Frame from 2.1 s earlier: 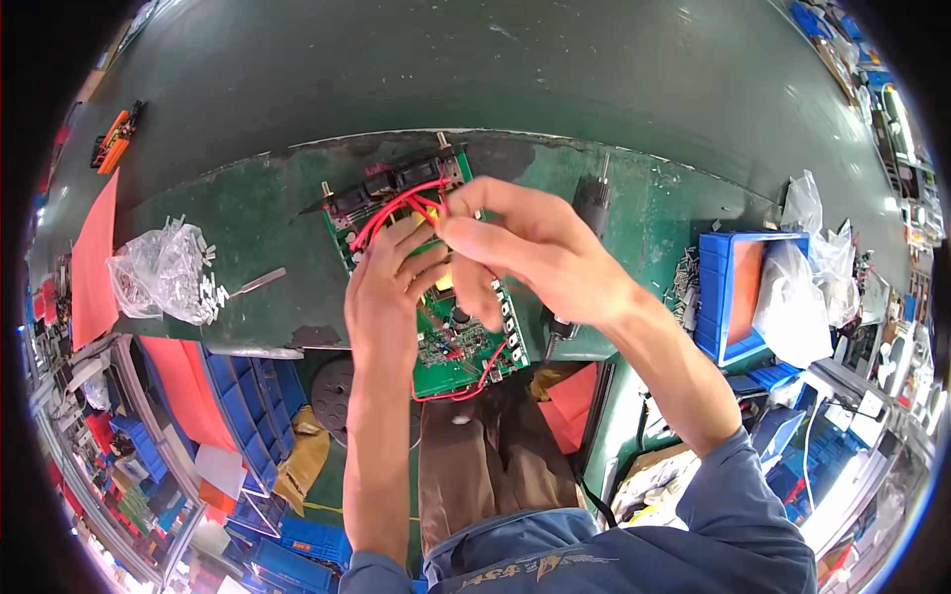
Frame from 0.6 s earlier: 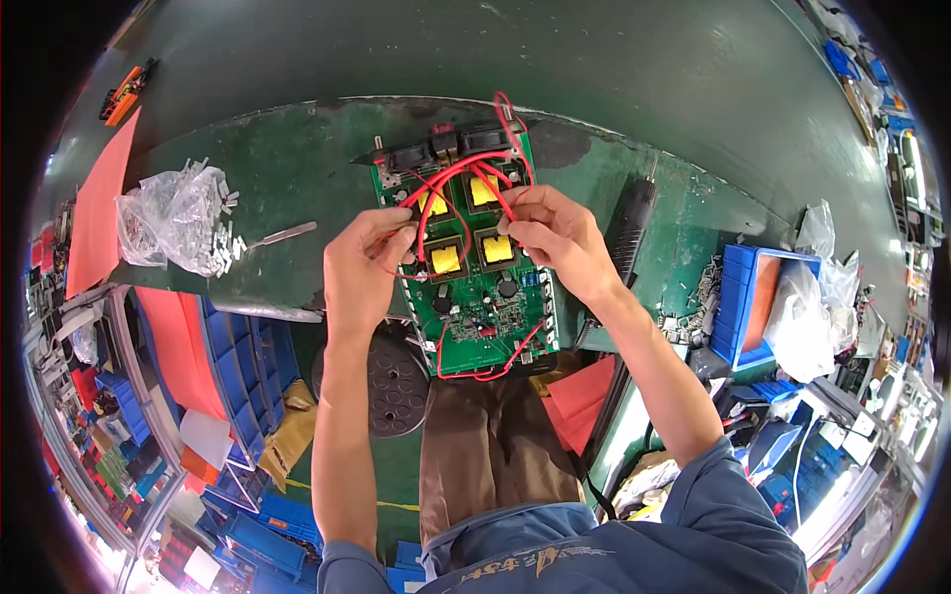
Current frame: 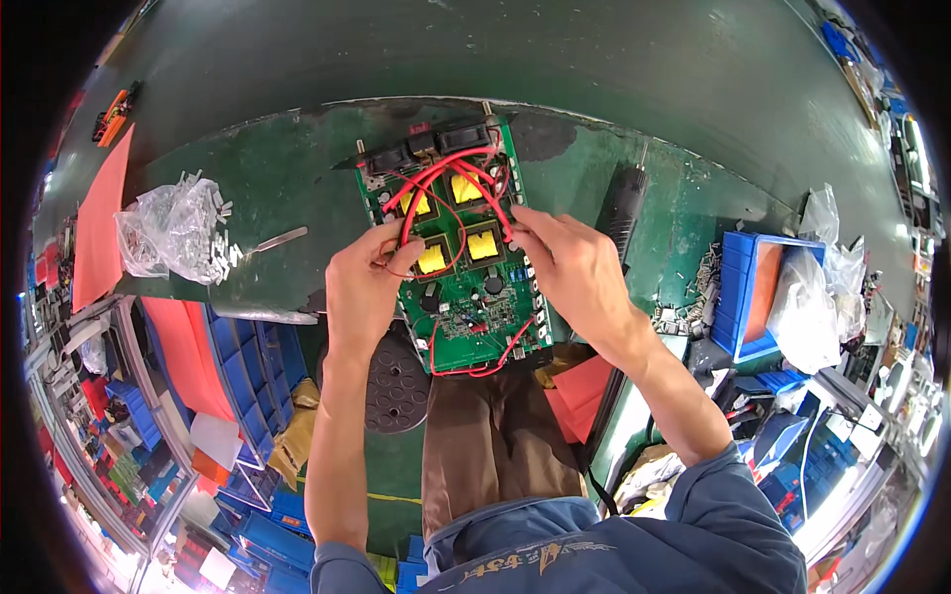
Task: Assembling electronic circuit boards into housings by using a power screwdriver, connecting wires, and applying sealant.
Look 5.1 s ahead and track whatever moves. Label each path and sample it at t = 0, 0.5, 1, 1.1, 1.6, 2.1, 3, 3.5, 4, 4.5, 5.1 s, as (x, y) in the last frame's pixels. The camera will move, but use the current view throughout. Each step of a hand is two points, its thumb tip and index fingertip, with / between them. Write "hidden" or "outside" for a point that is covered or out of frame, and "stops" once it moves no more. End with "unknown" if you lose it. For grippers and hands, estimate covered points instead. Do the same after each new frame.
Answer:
thin red wire with connector: (392, 264) (427, 314) (446, 316) (445, 317) (448, 316) (448, 310) (450, 311) (452, 327) (454, 312) (452, 305) (436, 267)
thin red wire with connector: (502, 181) (501, 294) (500, 302) (497, 303) (504, 294) (501, 290) (537, 354) (525, 336) (511, 316) (497, 295) (510, 282)
left hand: (414, 251)/(400, 222) (457, 433)/(454, 421) (475, 419)/(487, 411) (475, 414)/(484, 407) (482, 413)/(484, 406) (478, 399)/(487, 396) (489, 394)/(493, 381) (496, 404)/(488, 398) (496, 385)/(489, 377) (492, 397)/(497, 387) (437, 311)/(409, 309)
right hand: (523, 239)/(519, 214) (517, 414)/(510, 403) (493, 409)/(488, 393) (495, 405)/(486, 394) (504, 411)/(497, 400) (493, 409)/(491, 402) (507, 397)/(503, 390) (508, 401)/(515, 388) (541, 393)/(549, 380) (513, 399)/(503, 385) (459, 313)/(456, 302)

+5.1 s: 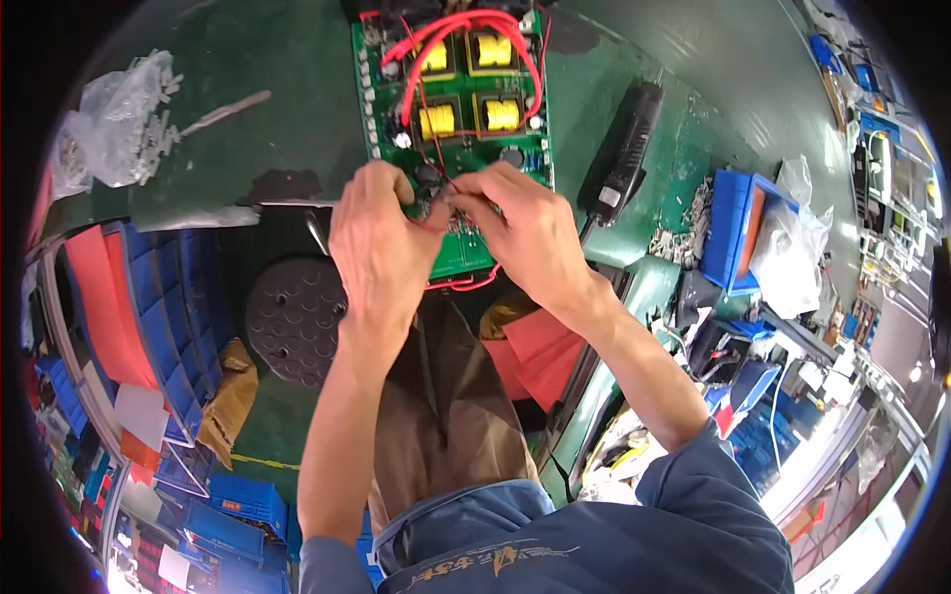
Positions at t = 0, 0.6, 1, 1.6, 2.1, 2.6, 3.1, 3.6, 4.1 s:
thin red wire with connector: (437, 146) (454, 204) (441, 211) (374, 205) (388, 219) (387, 220) (389, 227) (402, 231) (409, 227)
thin red wire with connector: (553, 148) (569, 136) (455, 151) (437, 156) (439, 152) (443, 150) (453, 146) (461, 142) hidden
left hand: (426, 205)/(397, 194) (420, 254)/(407, 256) (388, 237)/(387, 262) (329, 254)/(364, 261) (348, 298)/(371, 307) (341, 294)/(365, 306) (347, 306)/(366, 316) (362, 324)/(380, 314) (371, 376)/(339, 299)
right hand: (462, 202)/(461, 186) (549, 191)/(541, 183) (467, 201)/(466, 187) (459, 195)/(459, 186) (459, 191)/(462, 185) (458, 190)/(465, 183) (460, 191)/(467, 184) (458, 183)/(475, 158) (417, 364)/(377, 320)

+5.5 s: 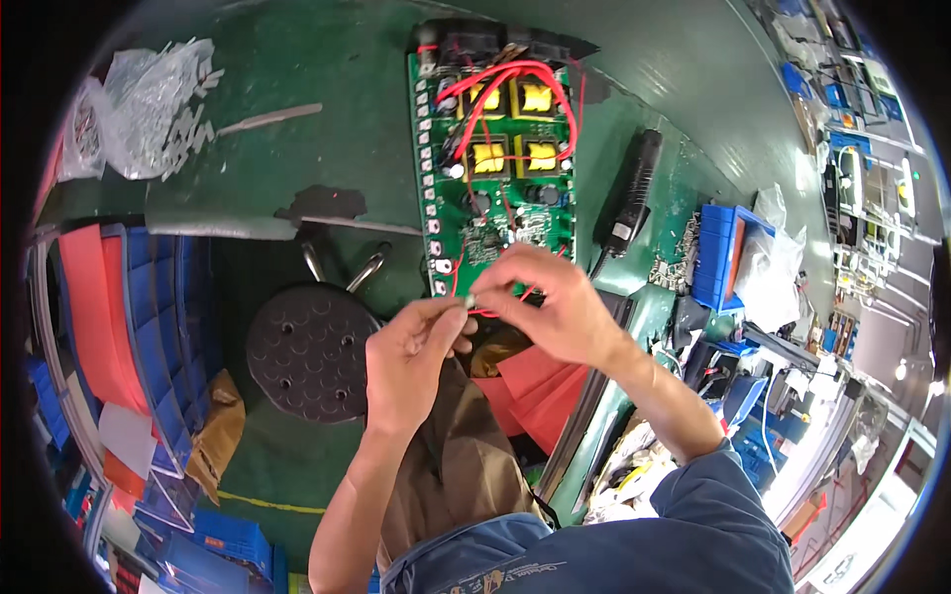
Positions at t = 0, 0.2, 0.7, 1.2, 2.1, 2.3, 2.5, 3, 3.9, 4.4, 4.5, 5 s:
flattened white sealant tube: hidden hidden hidden hidden hidden hidden hidden (692, 358) (742, 385) (723, 391) (723, 392) (739, 347)
black cloth pouch: hidden hidden hidden hidden hidden hidden hidden (686, 325) (686, 325) (686, 325) (686, 325) (664, 321)
thin red wire with connector: (470, 205) (463, 183) (473, 184) (481, 183) (467, 171) (458, 171) hidden hidden hidden hidden hidden hidden
left hand: (453, 314)/(459, 309) (420, 310)/(423, 304) (403, 327)/(407, 322) (376, 335)/(379, 329) (400, 343)/(402, 337) (411, 345)/(411, 339) (433, 354)/(431, 345) (494, 341)/(483, 330) (620, 384)/(610, 370) (631, 410)/(626, 397) (614, 409)/(608, 396) (607, 397)/(599, 383)
right hand: (485, 302)/(479, 292) (486, 239)/(486, 232) (485, 230)/(484, 225) (483, 230)/(484, 223) (472, 224)/(493, 205) (469, 227)/(489, 206) (468, 232)/(485, 207) (652, 351)/(671, 339) (699, 372)/(695, 371) (690, 370)/(681, 365) (690, 372)/(683, 365) (641, 332)/(654, 339)

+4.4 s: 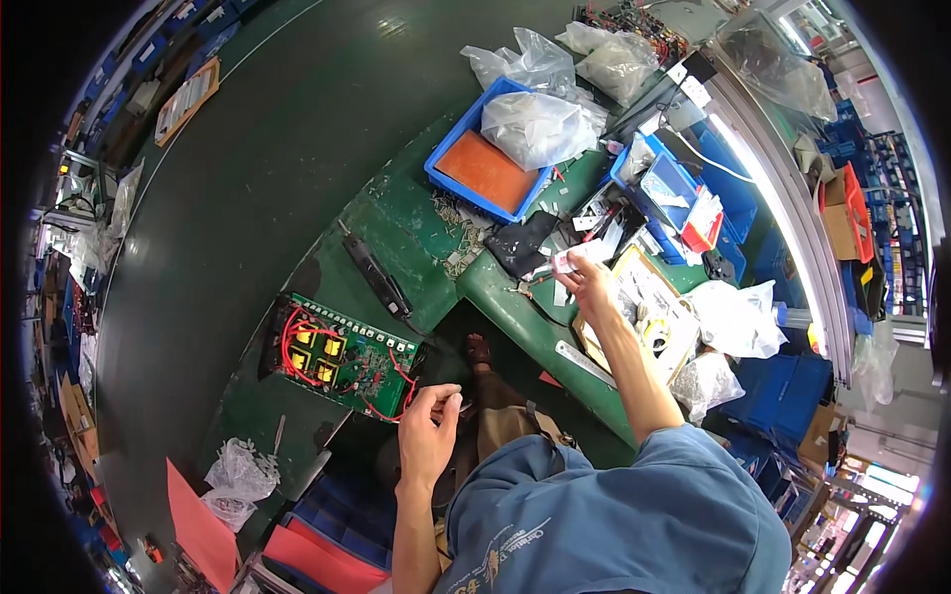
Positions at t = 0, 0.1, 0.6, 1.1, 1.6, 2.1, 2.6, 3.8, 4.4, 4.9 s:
crumpled sealant tube with white nozzle: hidden hidden hidden hidden (521, 292) (507, 313) (479, 352) (441, 403) (397, 377) (381, 379)
flattened white sealant tube: (580, 257) (575, 261) (549, 214) (549, 214) (549, 214) hidden hidden hidden hidden hidden
black cloth pouch: (522, 245) (522, 245) (520, 247) (525, 244) (542, 254) (545, 228) stops
left hand: (452, 398)/(451, 390) (447, 405)/(445, 398) (439, 403)/(437, 396) (440, 403)/(439, 395) (431, 400)/(430, 393) (434, 406)/(432, 399) (445, 414)/(432, 390) (328, 471)/(336, 467) (304, 466)/(313, 458) (293, 456)/(298, 447)
right hand: (567, 254)/(565, 255) (567, 258)/(562, 256) (522, 268)/(546, 251) (520, 265)/(550, 244) (542, 250)/(550, 249) (515, 310)/(518, 284) (476, 363)/(470, 350) (431, 424)/(429, 414) (394, 384)/(390, 376) (382, 384)/(378, 379)

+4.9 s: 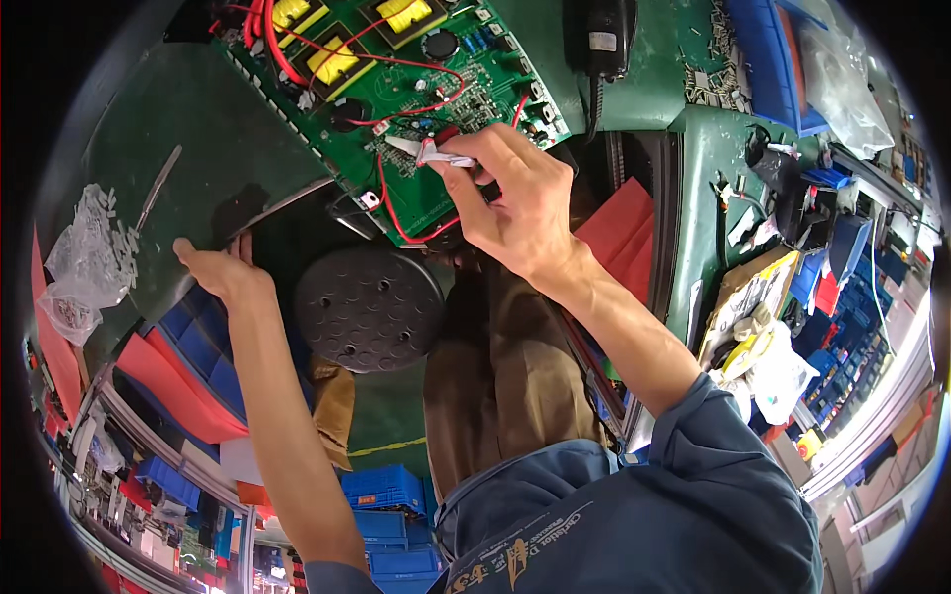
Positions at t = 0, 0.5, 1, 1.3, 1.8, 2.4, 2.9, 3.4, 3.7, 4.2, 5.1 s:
crumpled sealant tube with white nozzle: (434, 153) (453, 194) (477, 270) (499, 301) (460, 176) (428, 152) (428, 153) (448, 136) (504, 153) (565, 188) (766, 202)
left hand: (174, 240)/(192, 221) (291, 272)/(305, 252) (399, 298)/(370, 313) (366, 329)/(361, 373) (372, 251)/(376, 255) (412, 218)/(408, 215) (421, 219)/(412, 221) (436, 218)/(407, 201) (462, 213)/(393, 161) (517, 319)/(468, 223) (638, 190)/(617, 231)
right hand: (443, 163)/(445, 147) (445, 213)/(449, 179) (469, 301)/(448, 255) (500, 320)/(477, 283) (462, 191)/(460, 165) (440, 166)/(442, 150) (444, 167)/(443, 152) (443, 151)/(457, 128) (503, 166)/(503, 152) (578, 204)/(581, 193) (780, 209)/(769, 204)

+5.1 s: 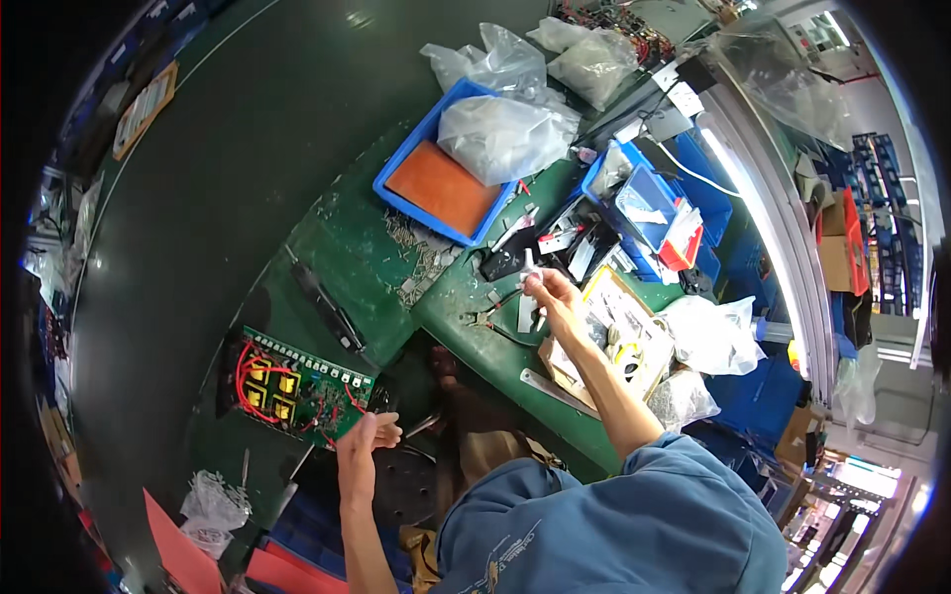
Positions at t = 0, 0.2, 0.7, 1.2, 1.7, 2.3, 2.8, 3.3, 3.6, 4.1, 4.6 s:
green circuit board assembly: (300, 392) (300, 392) (300, 392) (300, 392) (300, 392) (301, 389) (310, 426) (415, 577) (513, 572) (629, 541) (657, 569)
crumpled sealant tube with white nozzle: (530, 272) (509, 267) (456, 186) (500, 270) hidden hidden hidden hidden hidden hidden hidden
left hand: (361, 416)/(389, 418) (371, 410)/(397, 411) (363, 425)/(384, 423) (366, 422)/(380, 421) (230, 379)/(210, 370) (242, 377)/(232, 356) (254, 434)/(250, 423) (355, 591)/(306, 561) outside (550, 562)/(557, 544) (625, 566)/(622, 563)
right hand: (527, 278)/(523, 279) (504, 268)/(497, 275) (455, 198)/(461, 195) (499, 278)/(501, 281) (490, 395)/(485, 384) (547, 472)/(546, 463) (527, 479)/(525, 471) (542, 490)/(536, 483) (610, 471)/(574, 475) (691, 549)/(686, 533) outside

